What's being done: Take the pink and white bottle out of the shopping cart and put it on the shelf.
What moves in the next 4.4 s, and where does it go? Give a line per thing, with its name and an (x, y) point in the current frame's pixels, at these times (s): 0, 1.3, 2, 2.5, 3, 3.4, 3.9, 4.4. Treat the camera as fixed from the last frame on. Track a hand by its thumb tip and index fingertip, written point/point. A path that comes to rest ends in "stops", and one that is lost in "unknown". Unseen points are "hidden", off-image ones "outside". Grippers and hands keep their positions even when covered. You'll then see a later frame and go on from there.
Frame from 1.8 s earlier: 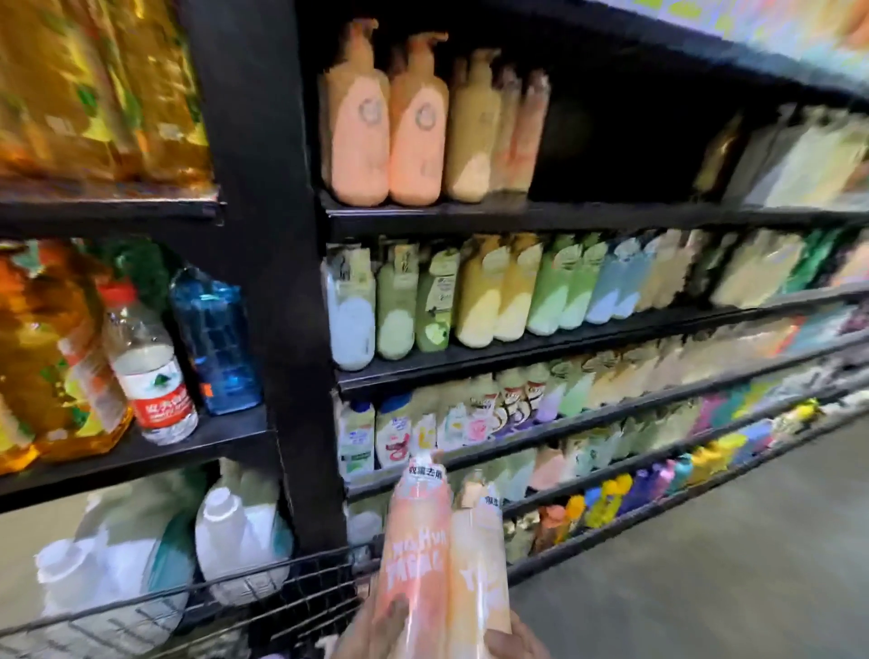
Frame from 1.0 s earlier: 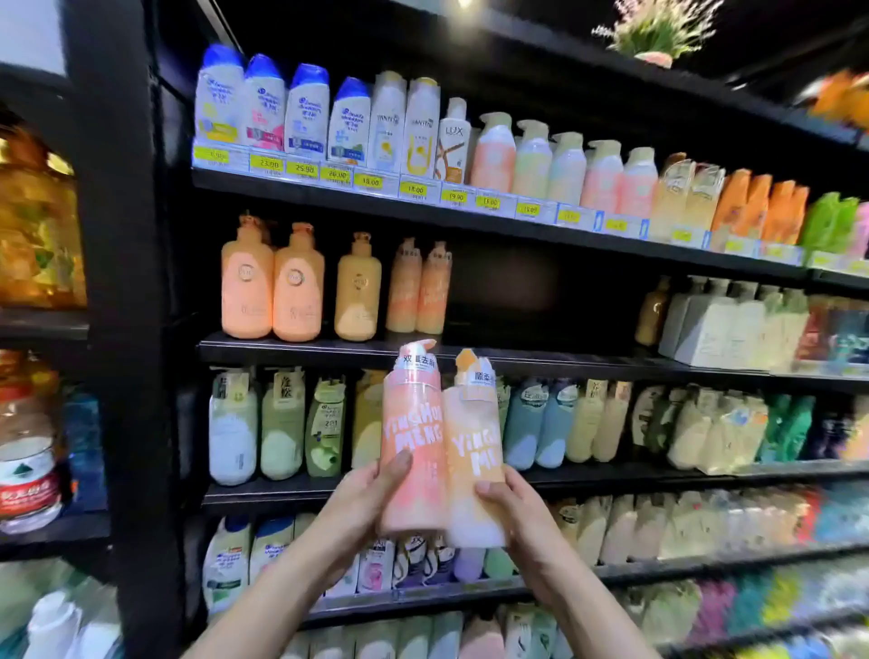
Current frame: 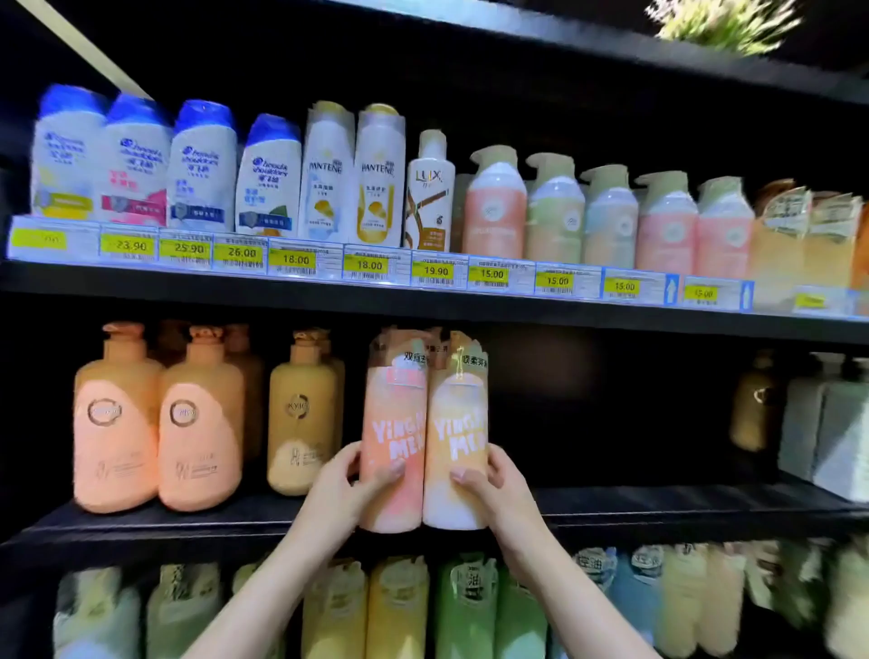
pink pump bottle: (394, 442) (395, 432) (395, 429) (389, 416) stops
peach and white pump bottle: (456, 442) (452, 432) (452, 430) (441, 415) (436, 411) stops
left hand: (407, 467)/(394, 453) (405, 484)/(371, 446) (417, 482)/(371, 446) (398, 459)/(374, 467) (394, 467)/(364, 455) (395, 466)/(364, 449) (387, 469)/(368, 452) outside/(266, 641)
right hand: (451, 479)/(456, 452) (442, 480)/(458, 435) (440, 476)/(458, 434) (429, 461)/(430, 457) (425, 462)/(447, 429) (421, 460)/(444, 434) (420, 460)/(441, 441) outside/(366, 594)

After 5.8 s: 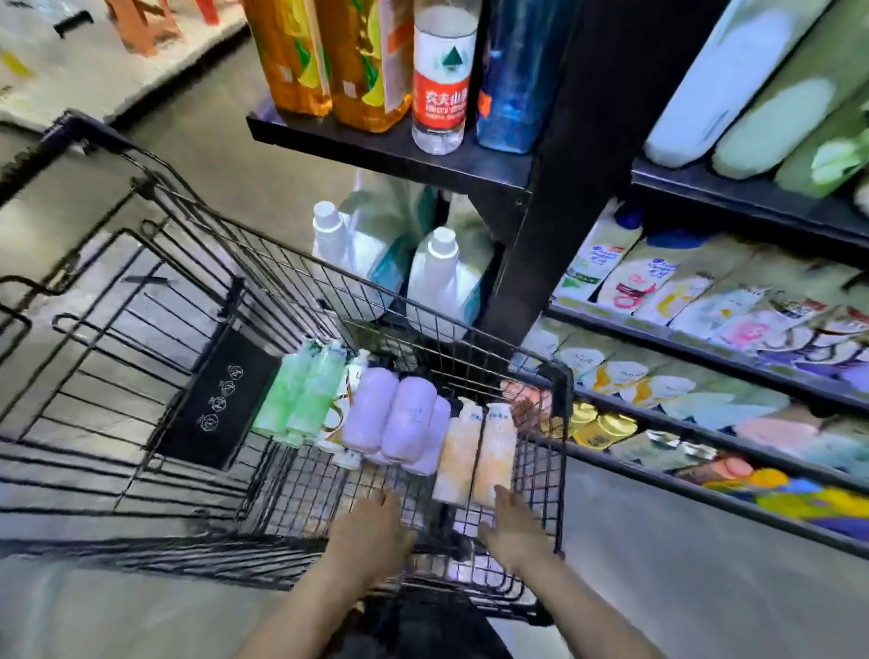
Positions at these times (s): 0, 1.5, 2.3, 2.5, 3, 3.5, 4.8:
peach and white pump bottle: (459, 455) (448, 465) (637, 375) (827, 402) outside outside outside
peach and white pump bottle: (494, 458) (484, 469) (733, 449) outside outside outside outside
left hand: (413, 524)/(395, 497) (457, 489)/(444, 489) (634, 486)/(615, 418) outside/(801, 467) unknown
right hand: (480, 518)/(496, 487) (468, 475)/(486, 494) (687, 467)/(693, 464) outside outside outside outside

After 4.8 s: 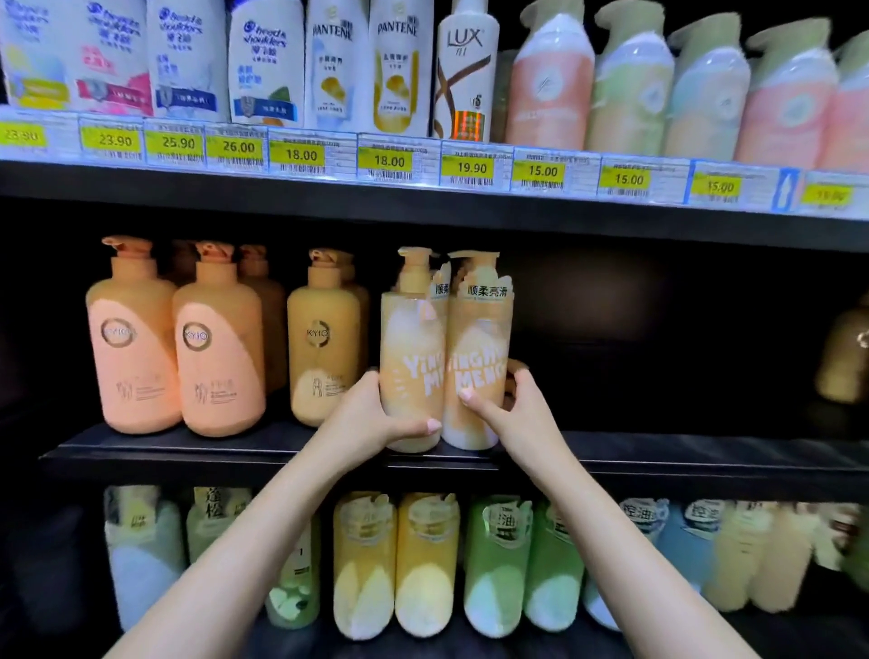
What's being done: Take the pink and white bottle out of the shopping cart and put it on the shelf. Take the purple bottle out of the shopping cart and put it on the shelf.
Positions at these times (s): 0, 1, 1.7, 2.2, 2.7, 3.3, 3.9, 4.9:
peach and white pump bottle: (477, 360) (465, 358) (457, 360) (463, 354) (466, 351) (471, 344) (490, 354) hidden
left hand: (441, 426)/(404, 383) (419, 408)/(398, 397) (436, 430)/(400, 389) (431, 425)/(393, 381) (429, 417)/(390, 392) (428, 410)/(379, 397) (414, 417)/(385, 399) unknown
right hand: (459, 392)/(485, 363) (460, 409)/(484, 371) (457, 411)/(488, 375) (462, 417)/(474, 380) (461, 406)/(476, 389) (447, 422)/(486, 394) (453, 413)/(488, 401) unknown

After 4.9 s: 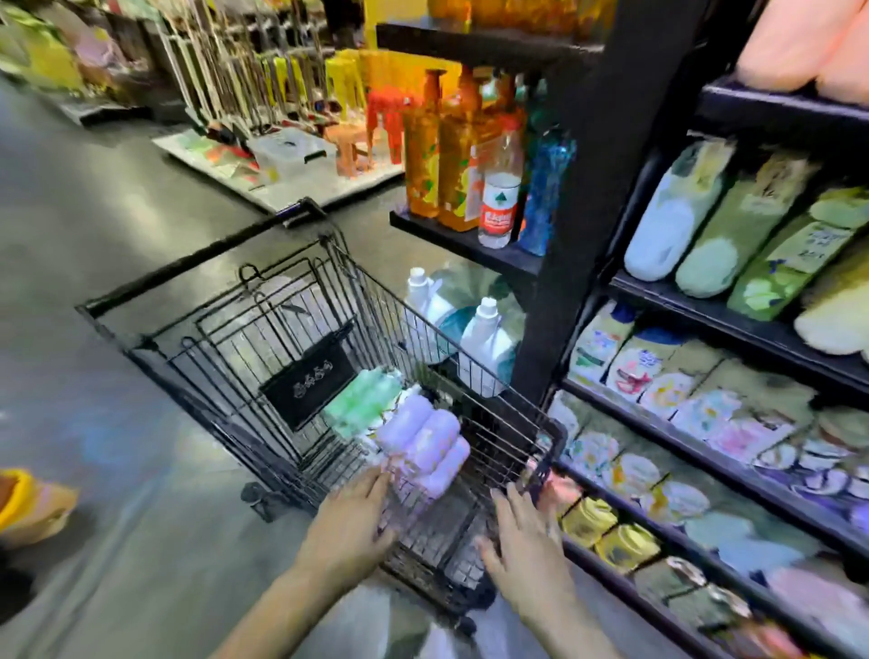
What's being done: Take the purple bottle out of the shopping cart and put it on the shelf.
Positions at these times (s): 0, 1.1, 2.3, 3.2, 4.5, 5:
purple pump bottle: (403, 424) (399, 400) (407, 386) (815, 608) outside outside
purple pump bottle: (430, 442) (422, 405) (423, 395) outside outside outside
left hand: (407, 518)/(394, 473) (385, 427)/(383, 414) (393, 406)/(408, 407) (743, 641)/(781, 599) outside outside
right hand: (478, 538)/(498, 536) (412, 443)/(441, 443) (418, 425)/(440, 442) outside outside outside

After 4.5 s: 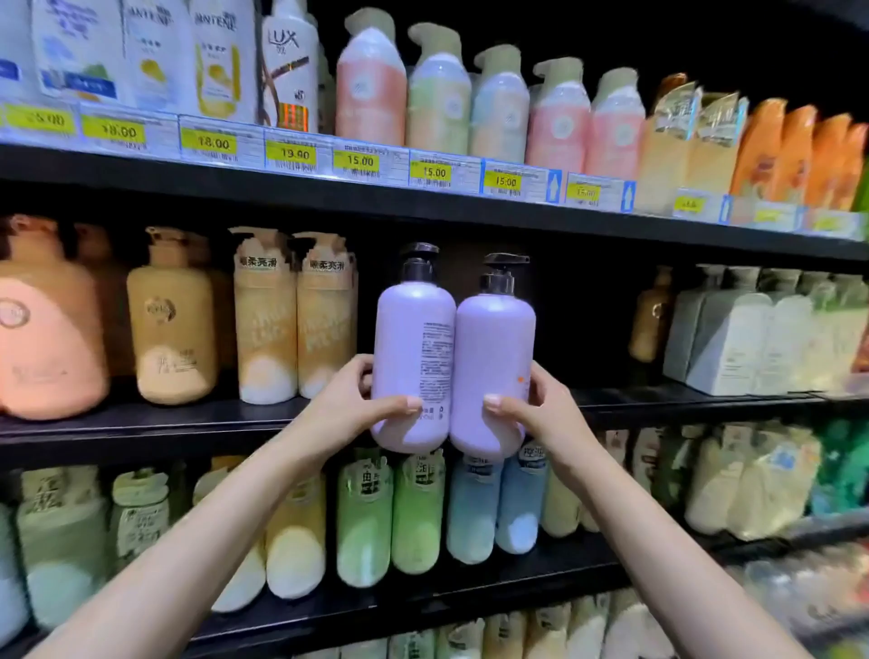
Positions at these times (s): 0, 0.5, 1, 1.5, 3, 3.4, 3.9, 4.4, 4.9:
purple pump bottle: (413, 361) (421, 337) (419, 332) (424, 333) (405, 324) (401, 320) stops
purple pump bottle: (492, 372) (488, 330) (481, 327) (480, 328) (461, 320) (456, 316) (454, 312) (464, 314) hidden
left hand: (424, 408)/(401, 369) (433, 376)/(401, 356) (423, 368)/(402, 336) (435, 371)/(415, 356) (420, 357)/(388, 337) (418, 365)/(375, 348) (412, 355)/(376, 348) (423, 392)/(388, 374) outside
right hand: (487, 403)/(488, 365) (467, 367)/(480, 336) (466, 366)/(474, 333) (465, 364)/(476, 330) (445, 357)/(455, 329) (436, 360)/(459, 335) (439, 360)/(450, 338) (454, 351)/(467, 330) outside

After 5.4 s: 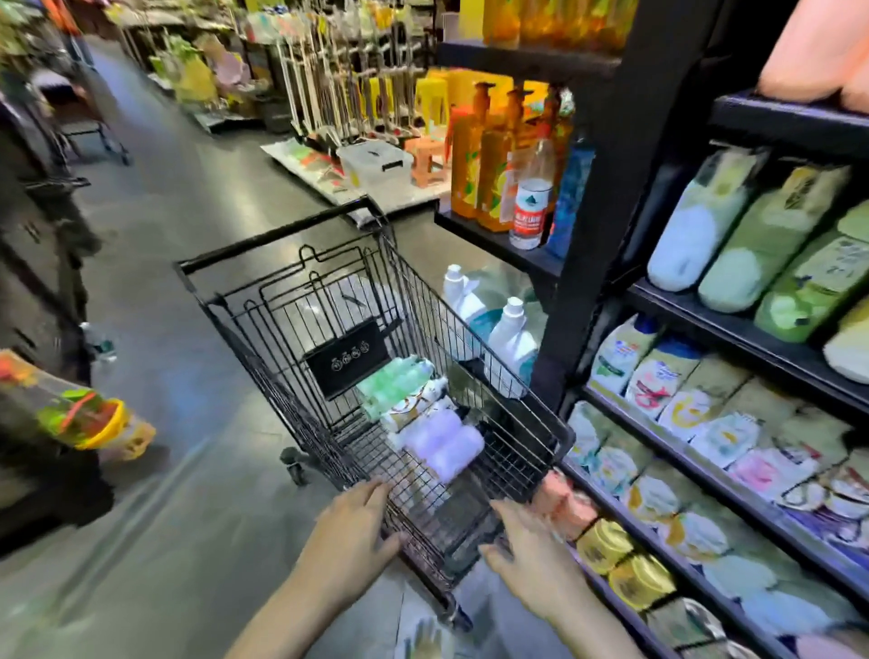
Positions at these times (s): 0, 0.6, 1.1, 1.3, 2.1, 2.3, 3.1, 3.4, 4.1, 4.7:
purple pump bottle: (432, 432) (432, 432) (432, 432) (432, 432) (438, 425) (437, 433) (496, 433) (660, 565) outside hidden
purple pump bottle: (455, 452) (455, 452) (455, 452) (455, 452) (454, 469) (455, 471) (529, 513) outside outside hidden
left hand: (408, 529)/(395, 473) (391, 437)/(388, 419) (416, 426)/(416, 426) (428, 433)/(419, 433) (438, 454)/(423, 426) (442, 449)/(430, 452) (462, 461)/(484, 461) (591, 624)/(633, 581) outside unknown
right hand: (479, 537)/(489, 490) (439, 479)/(463, 472) (436, 456)/(455, 470) (433, 438)/(457, 459) (435, 466)/(454, 477) (438, 472)/(455, 476) (485, 515)/(509, 525) outside outside unknown

